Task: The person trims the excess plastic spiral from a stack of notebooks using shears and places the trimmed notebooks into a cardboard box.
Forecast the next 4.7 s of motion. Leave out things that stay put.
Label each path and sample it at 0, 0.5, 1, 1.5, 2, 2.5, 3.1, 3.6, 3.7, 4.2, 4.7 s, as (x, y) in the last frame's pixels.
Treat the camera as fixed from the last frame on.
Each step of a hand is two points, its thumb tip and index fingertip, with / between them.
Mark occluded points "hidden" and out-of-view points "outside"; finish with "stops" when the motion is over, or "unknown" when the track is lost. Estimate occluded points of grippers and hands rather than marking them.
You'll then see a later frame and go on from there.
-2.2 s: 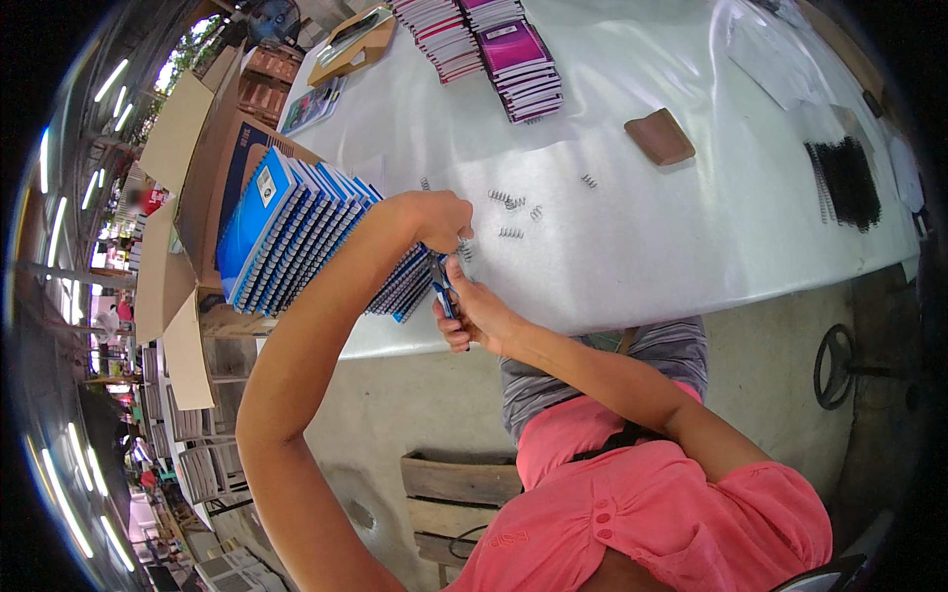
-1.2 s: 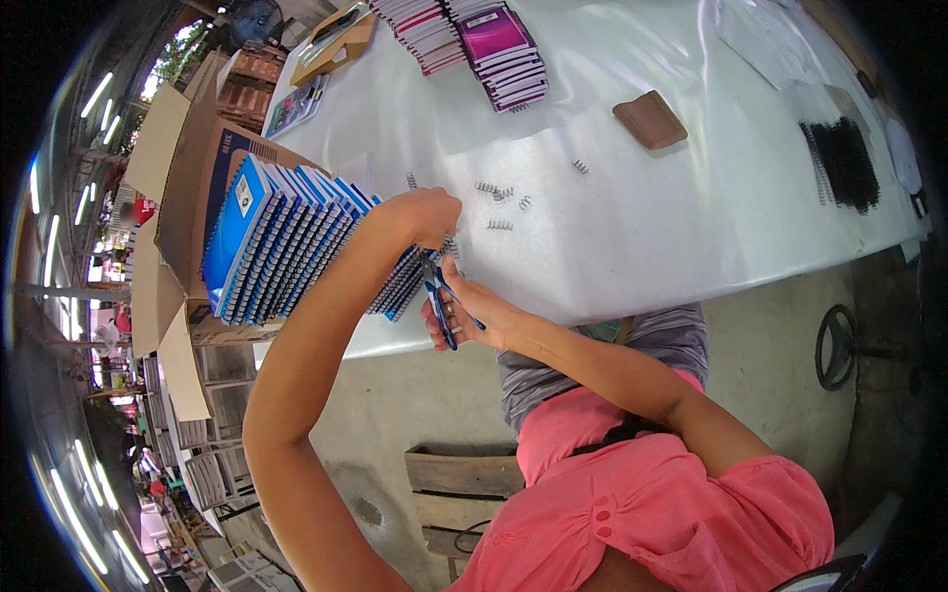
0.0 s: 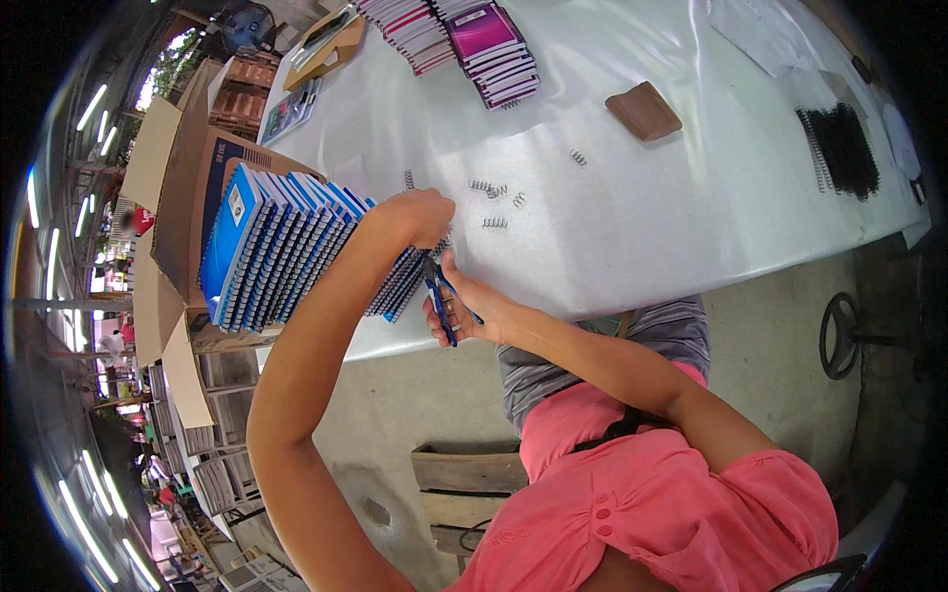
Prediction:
blue-handled cutting pliers: (440, 293) (439, 287) (445, 284) (443, 285) (445, 276) (475, 285) (536, 226) (471, 202) (428, 219) (437, 213) (442, 196)
left hand: (427, 233)/(432, 228) (427, 234)/(431, 228) (428, 233)/(434, 225) (424, 238)/(465, 212) (429, 235)/(468, 205) (396, 277)/(407, 215) (512, 262)/(463, 246) (508, 267)/(461, 249) (499, 274)/(453, 259) (490, 280)/(453, 263) (487, 280)/(452, 262)
right hand: (450, 246)/(431, 311) (449, 243)/(433, 306) (455, 241)/(434, 305) (454, 241)/(432, 305) (451, 241)/(439, 299) (444, 264)/(486, 301) (553, 194)/(524, 245) (475, 231)/(470, 203) (449, 238)/(430, 211) (446, 227)/(431, 209) (440, 219)/(447, 196)

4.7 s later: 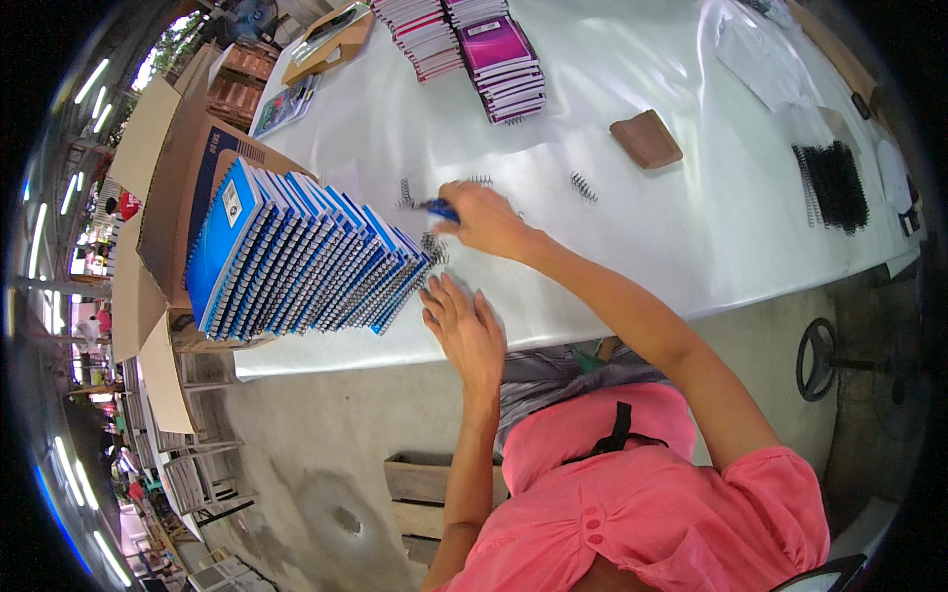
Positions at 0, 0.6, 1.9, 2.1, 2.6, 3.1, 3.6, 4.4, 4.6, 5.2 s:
blue-handled cutting pliers: (438, 209) (457, 311) (448, 300) (451, 297) (449, 297) (447, 296) (445, 302) (590, 208) (643, 196) (662, 211)
bunch of black spiral offcuts: (477, 184) (477, 184) (477, 184) (477, 184) (477, 184) (477, 184) (477, 184) (477, 184) (477, 184) (475, 230)
left hand: (478, 298)/(443, 277) (434, 253)/(473, 199) (428, 253)/(459, 200) (432, 251)/(464, 201) (436, 252)/(467, 196) (436, 256)/(469, 197) (428, 249)/(472, 194) (455, 256)/(489, 211) (474, 300)/(476, 258) (467, 312)/(435, 288)
right hand: (435, 232)/(443, 209) (458, 267)/(438, 326) (441, 256)/(430, 316) (444, 256)/(442, 310) (446, 249)/(433, 307) (447, 250)/(436, 303) (443, 258)/(425, 317) (563, 206)/(594, 224) (603, 216)/(635, 169) (460, 266)/(452, 251)

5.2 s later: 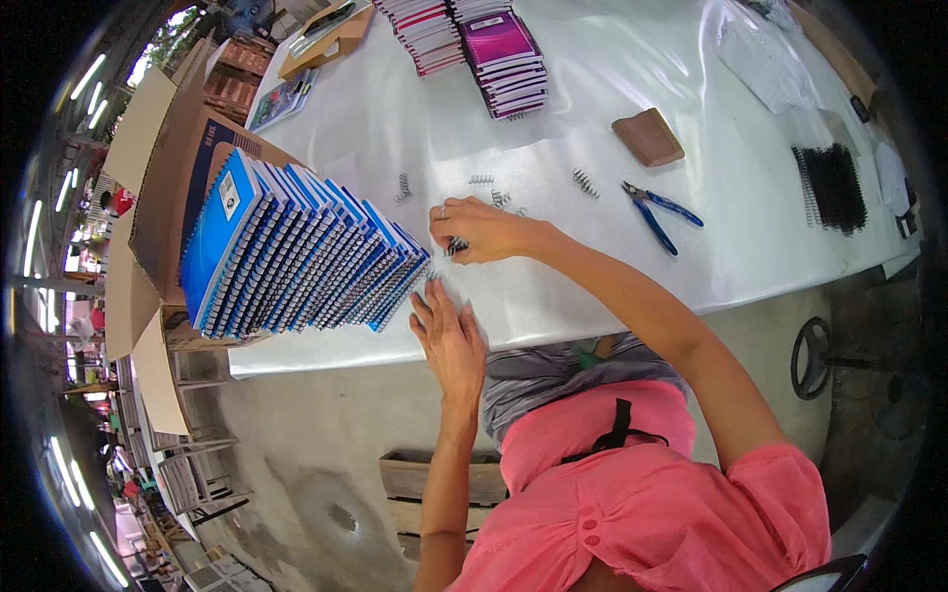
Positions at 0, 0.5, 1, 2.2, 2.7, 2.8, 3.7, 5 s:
bunch of black spiral offcuts: (477, 225) (502, 217) (502, 217) (516, 229) (743, 55) (804, 35) (764, 0) (764, 0)
left hand: (466, 309)/(433, 284) (477, 297)/(443, 267) (505, 278)/(465, 247) (492, 238)/(464, 217) (588, 235)/(563, 177) (593, 221)/(571, 170) (580, 199)/(548, 149) (408, 326)/(341, 338)
right hand: (459, 262)/(451, 247) (412, 206)/(398, 199) (503, 133)/(499, 130) (509, 242)/(519, 220) (723, 37)/(719, 52) (785, 10)/(783, 22) (611, 222)/(592, 179) (663, 253)/(676, 217)

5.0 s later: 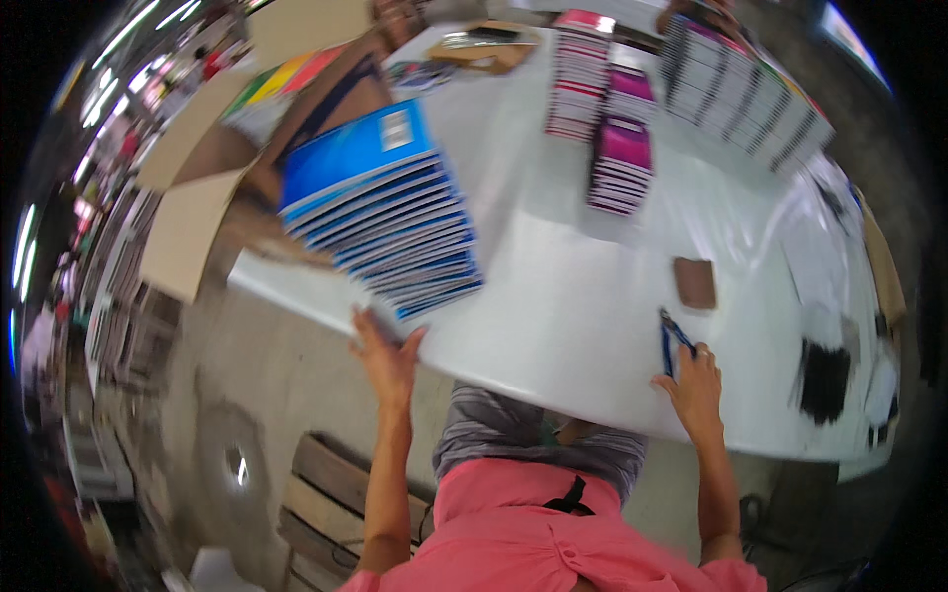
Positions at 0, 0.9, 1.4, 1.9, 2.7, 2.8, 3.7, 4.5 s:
blue-handled cutting pliers: (673, 337) (602, 316) (599, 318) (571, 315) (602, 298) (596, 304) (590, 318) (535, 176)
left hand: (421, 332)/(359, 309) (433, 310)/(391, 282) (423, 304)/(394, 273) (425, 305)/(388, 271) (413, 307)/(384, 274) (412, 308)/(381, 275) (439, 303)/(372, 268) (374, 261)/(338, 208)
right hand: (662, 377)/(685, 353) (619, 344)/(618, 314) (617, 338)/(613, 304) (581, 334)/(576, 303) (611, 316)/(606, 294) (608, 326)/(603, 309) (607, 340)/(607, 302) (579, 196)/(549, 148)

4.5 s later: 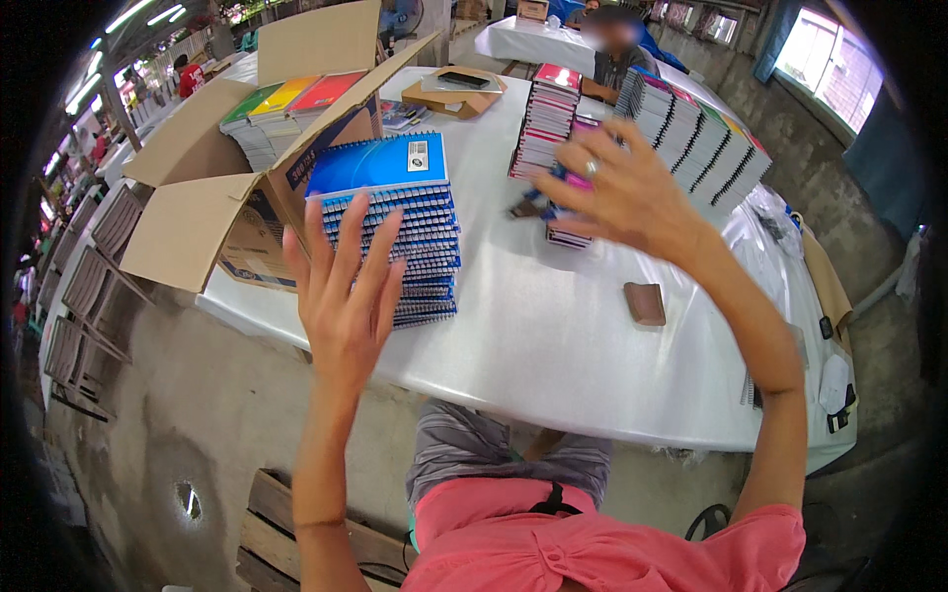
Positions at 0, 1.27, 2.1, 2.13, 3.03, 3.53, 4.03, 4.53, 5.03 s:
blue-handled cutting pliers: (539, 200) (461, 188) (459, 194) (458, 194) (476, 158) (461, 212) (464, 207) (473, 187) (463, 231)
left hand: (394, 264)/(373, 211) (432, 195)/(431, 160) (433, 205)/(428, 161) (433, 207)/(427, 161) (427, 225)/(432, 154) (425, 222)/(435, 154) stops
right hand: (564, 221)/(547, 181) (535, 210)/(507, 193) (548, 227)/(516, 201) (534, 212)/(501, 189) (499, 199)/(475, 197) (516, 213)/(493, 202) (506, 219)/(483, 214) (503, 203)/(478, 208) (511, 241)/(500, 235)

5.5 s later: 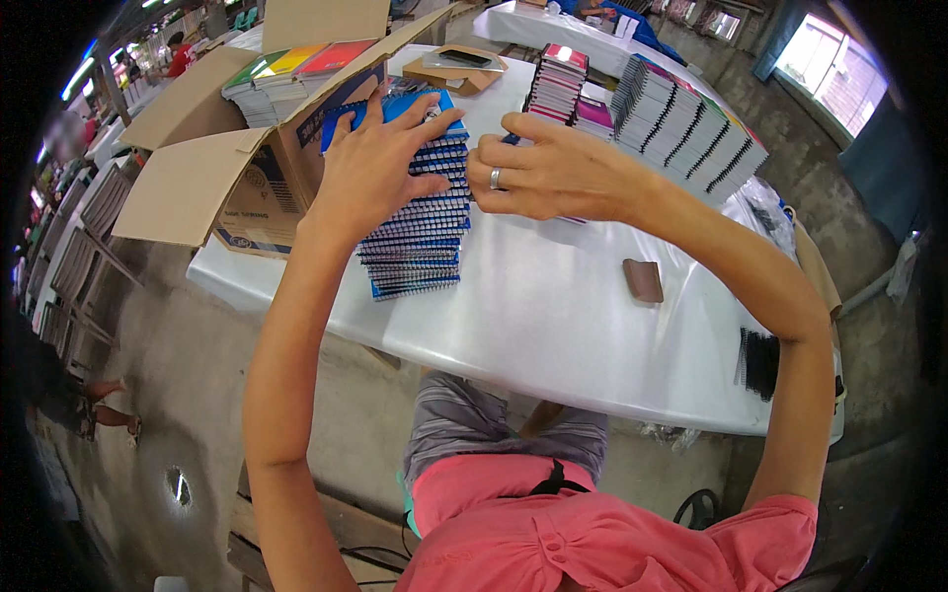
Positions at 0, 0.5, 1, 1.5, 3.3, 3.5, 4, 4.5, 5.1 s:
blue-handled cutting pliers: (496, 152) (490, 182) (474, 203) (502, 176) (488, 182) (475, 204) (487, 175) (475, 193) (460, 225)
right hand: (512, 186)/(494, 189) (515, 194)/(489, 194) (511, 212)/(498, 205) (513, 198)/(493, 200) (513, 189)/(487, 195) (509, 213)/(498, 210) (503, 203)/(479, 208) (497, 213)/(482, 209) (496, 242)/(491, 231)

